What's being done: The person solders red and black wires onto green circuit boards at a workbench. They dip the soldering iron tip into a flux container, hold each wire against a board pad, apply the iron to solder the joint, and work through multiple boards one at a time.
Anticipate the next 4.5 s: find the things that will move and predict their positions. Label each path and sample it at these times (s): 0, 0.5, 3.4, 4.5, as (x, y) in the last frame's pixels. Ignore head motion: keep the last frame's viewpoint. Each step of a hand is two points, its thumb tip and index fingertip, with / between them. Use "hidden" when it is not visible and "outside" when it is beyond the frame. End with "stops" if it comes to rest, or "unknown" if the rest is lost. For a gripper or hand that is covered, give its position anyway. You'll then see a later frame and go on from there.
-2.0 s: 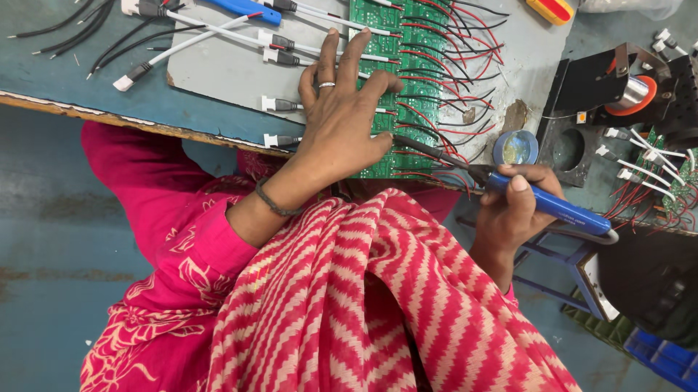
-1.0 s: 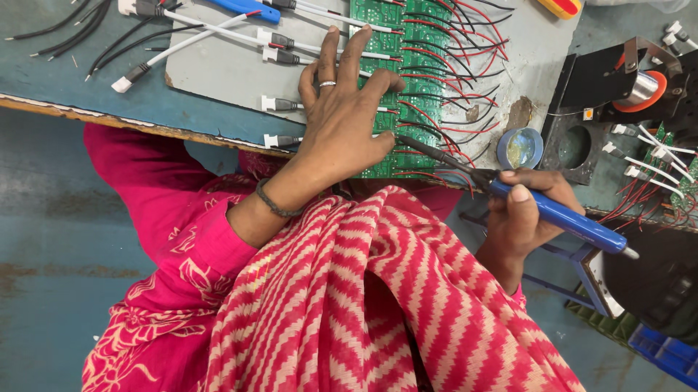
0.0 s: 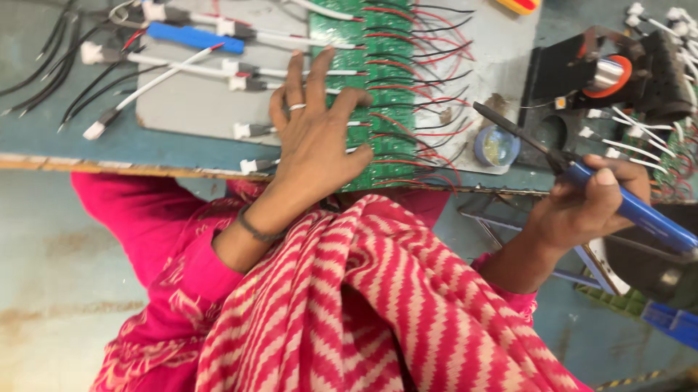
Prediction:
blue-handled soldering iron: (578, 174) (548, 153) (558, 130) (471, 128)
left hand: (361, 151)/(364, 106) (347, 163)/(346, 119) (217, 47)/(199, 40) (362, 154)/(365, 142)
right hand: (611, 174)/(608, 168) (560, 145)/(554, 141) (603, 155)/(572, 156) (420, 171)/(468, 149)

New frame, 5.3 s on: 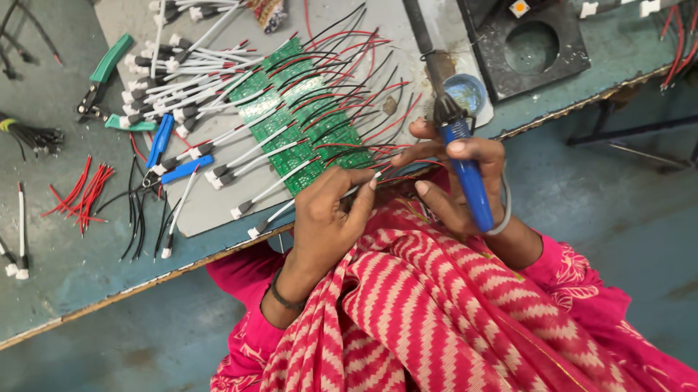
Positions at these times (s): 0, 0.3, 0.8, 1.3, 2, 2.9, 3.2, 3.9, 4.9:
blue-handled soldering iron: (450, 122) (457, 121) (502, 102) (486, 101) (486, 129) (492, 126) (512, 103) (575, 76) (518, 105)
round blue flux container: (464, 96) (464, 96) (464, 96) (457, 107) (454, 122) (455, 120) (463, 109) (474, 94) (474, 94)
white connector cable: (351, 192) (374, 190) (355, 139) (364, 137) (362, 149) (359, 153) (352, 163) (273, 216) (322, 210)
left hand: (371, 183)/(369, 175) (387, 190)/(387, 180) (403, 132)/(399, 129) (412, 132)/(402, 130) (415, 151)/(402, 142) (413, 150)/(401, 144) (405, 157)/(395, 151) (308, 196)/(303, 188) (361, 197)/(358, 185)
right hand: (416, 185)/(453, 147) (420, 187)/(457, 148) (431, 146)/(490, 110) (424, 141)/(469, 118) (424, 151)/(468, 150) (432, 149)/(477, 142) (441, 136)/(495, 118) (481, 125)/(556, 86) (506, 155)/(536, 113)

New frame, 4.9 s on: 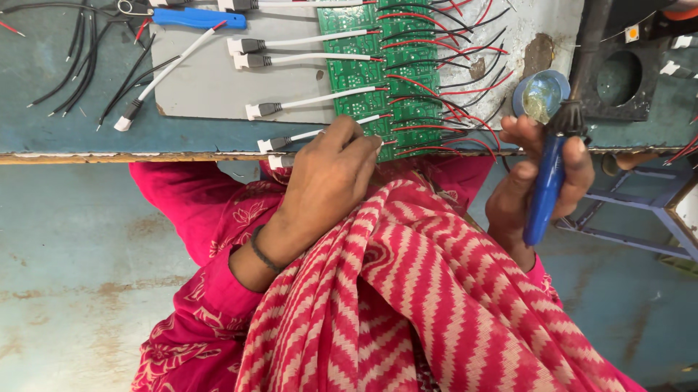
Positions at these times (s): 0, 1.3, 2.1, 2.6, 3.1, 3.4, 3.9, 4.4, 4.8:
blue-handled soldering iron: (565, 128) (547, 168) (517, 169) (517, 177) (536, 175) (532, 174) stops
left hand: (374, 154)/(376, 141) (378, 149)/(367, 155) (379, 149)/(368, 153) (370, 152)/(367, 152) (371, 148)/(371, 147) (371, 148)/(371, 149) (375, 137)/(370, 140) stops
right hand: (529, 169)/(577, 143) (582, 189)/(582, 157) (538, 167)/(525, 156) (524, 174)/(531, 164) (550, 170)/(578, 158) (542, 172)/(560, 159) (541, 171)/(550, 160) (540, 172)/(542, 161) (535, 176)/(546, 163)

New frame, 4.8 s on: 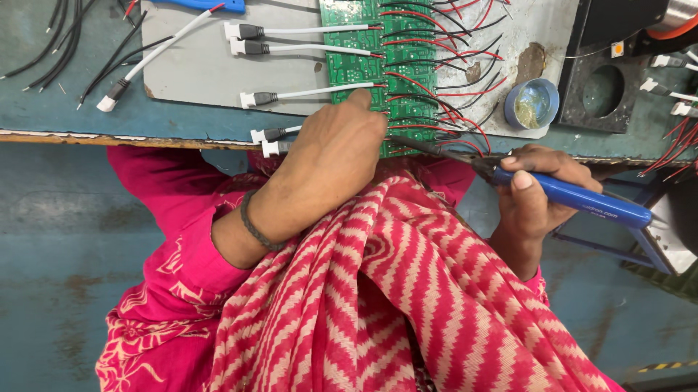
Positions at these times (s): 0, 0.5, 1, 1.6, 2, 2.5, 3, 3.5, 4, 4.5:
blue-handled soldering iron: (513, 177) (497, 203) (584, 154) (638, 92) (648, 94) (645, 92) (632, 114) (610, 135) (532, 188) (504, 199)
white connector cable: (323, 144) (321, 142) (319, 143) (307, 147) (308, 147) (308, 148) (308, 150) (312, 151) stops
left hand: (362, 139)/(363, 139) (362, 140)/(364, 138) (362, 139)/(363, 136) (355, 145)/(352, 139) (357, 142)/(354, 137) (359, 144)/(355, 137) (371, 141)/(357, 136) stops
right hand: (520, 176)/(530, 164) (489, 195)/(491, 192) (618, 158)/(620, 148) (679, 82)/(647, 87) (659, 66)/(670, 76) (643, 63)/(661, 58) (657, 105)/(640, 100) (649, 130)/(624, 128) (566, 187)/(554, 180) (522, 198)/(518, 184)

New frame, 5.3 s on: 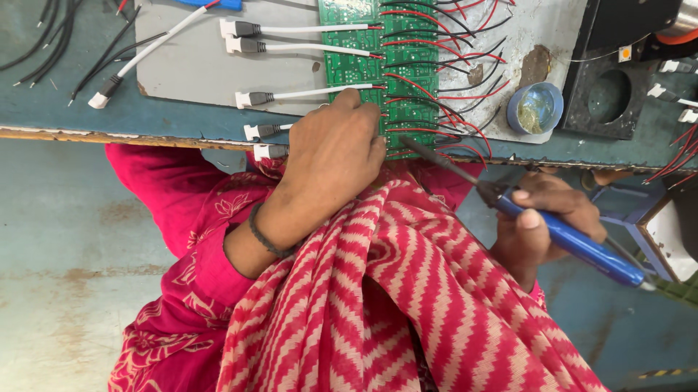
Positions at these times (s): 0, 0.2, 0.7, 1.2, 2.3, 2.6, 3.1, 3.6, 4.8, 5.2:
blue-handled soldering iron: (515, 207) (506, 202) (488, 215) (512, 196) (516, 198) (528, 202) (609, 87) (660, 102) (565, 82) (569, 89)
white connector cable: (317, 145) (317, 144) (318, 143) (319, 143) (319, 142) (318, 143) (310, 145) (311, 145) (302, 145) (298, 148)
left hand: (378, 138)/(364, 129) (377, 137)/(364, 130) (376, 139)/(366, 129) (377, 138)/(367, 128) (377, 136)/(366, 129) (376, 137)/(364, 130) (370, 137)/(357, 132) (377, 138)/(361, 130) (369, 143)/(352, 140) (359, 149)/(343, 145)
right hand: (527, 211)/(534, 200) (522, 208)/(530, 197) (491, 215)/(495, 206) (532, 199)/(535, 186) (538, 201)/(547, 195) (550, 204)/(568, 196) (639, 90)/(625, 86) (645, 73)/(651, 70) (576, 72)/(575, 67) (574, 79)/(576, 73)

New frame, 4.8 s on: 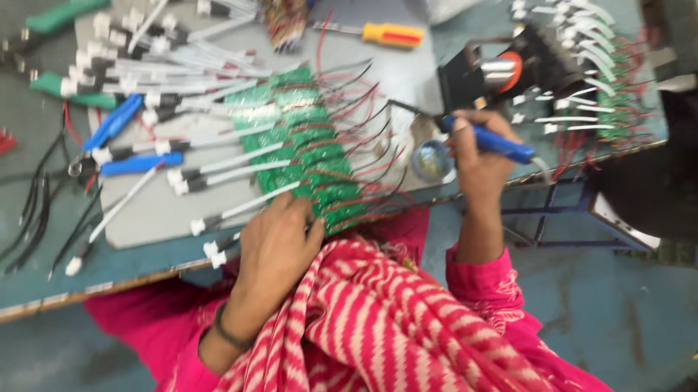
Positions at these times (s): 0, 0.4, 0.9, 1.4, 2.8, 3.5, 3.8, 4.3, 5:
blue-handled soldering iron: (458, 127) (462, 133) (488, 144) (486, 176) (457, 178) (459, 179) (471, 174) (451, 168) (452, 161)
white connector cable: (264, 240) (261, 243) (266, 237) (287, 203) (295, 192) (294, 189) (286, 185) (236, 173) (195, 174)
left hand: (322, 220)/(307, 221) (316, 227)/(301, 228) (320, 218)/(305, 220) (328, 185)/(319, 182) (331, 173)/(326, 168) (329, 175)/(322, 168) (325, 171)/(317, 167) (281, 162)/(269, 160) (249, 168)/(232, 163)
right hand: (462, 119)/(460, 116) (461, 125)/(462, 120) (511, 136)/(504, 131) (511, 168)/(500, 167) (471, 169)/(463, 168) (474, 172)/(469, 164) (496, 170)/(484, 163) (482, 176)/(469, 157) (488, 183)/(467, 153)

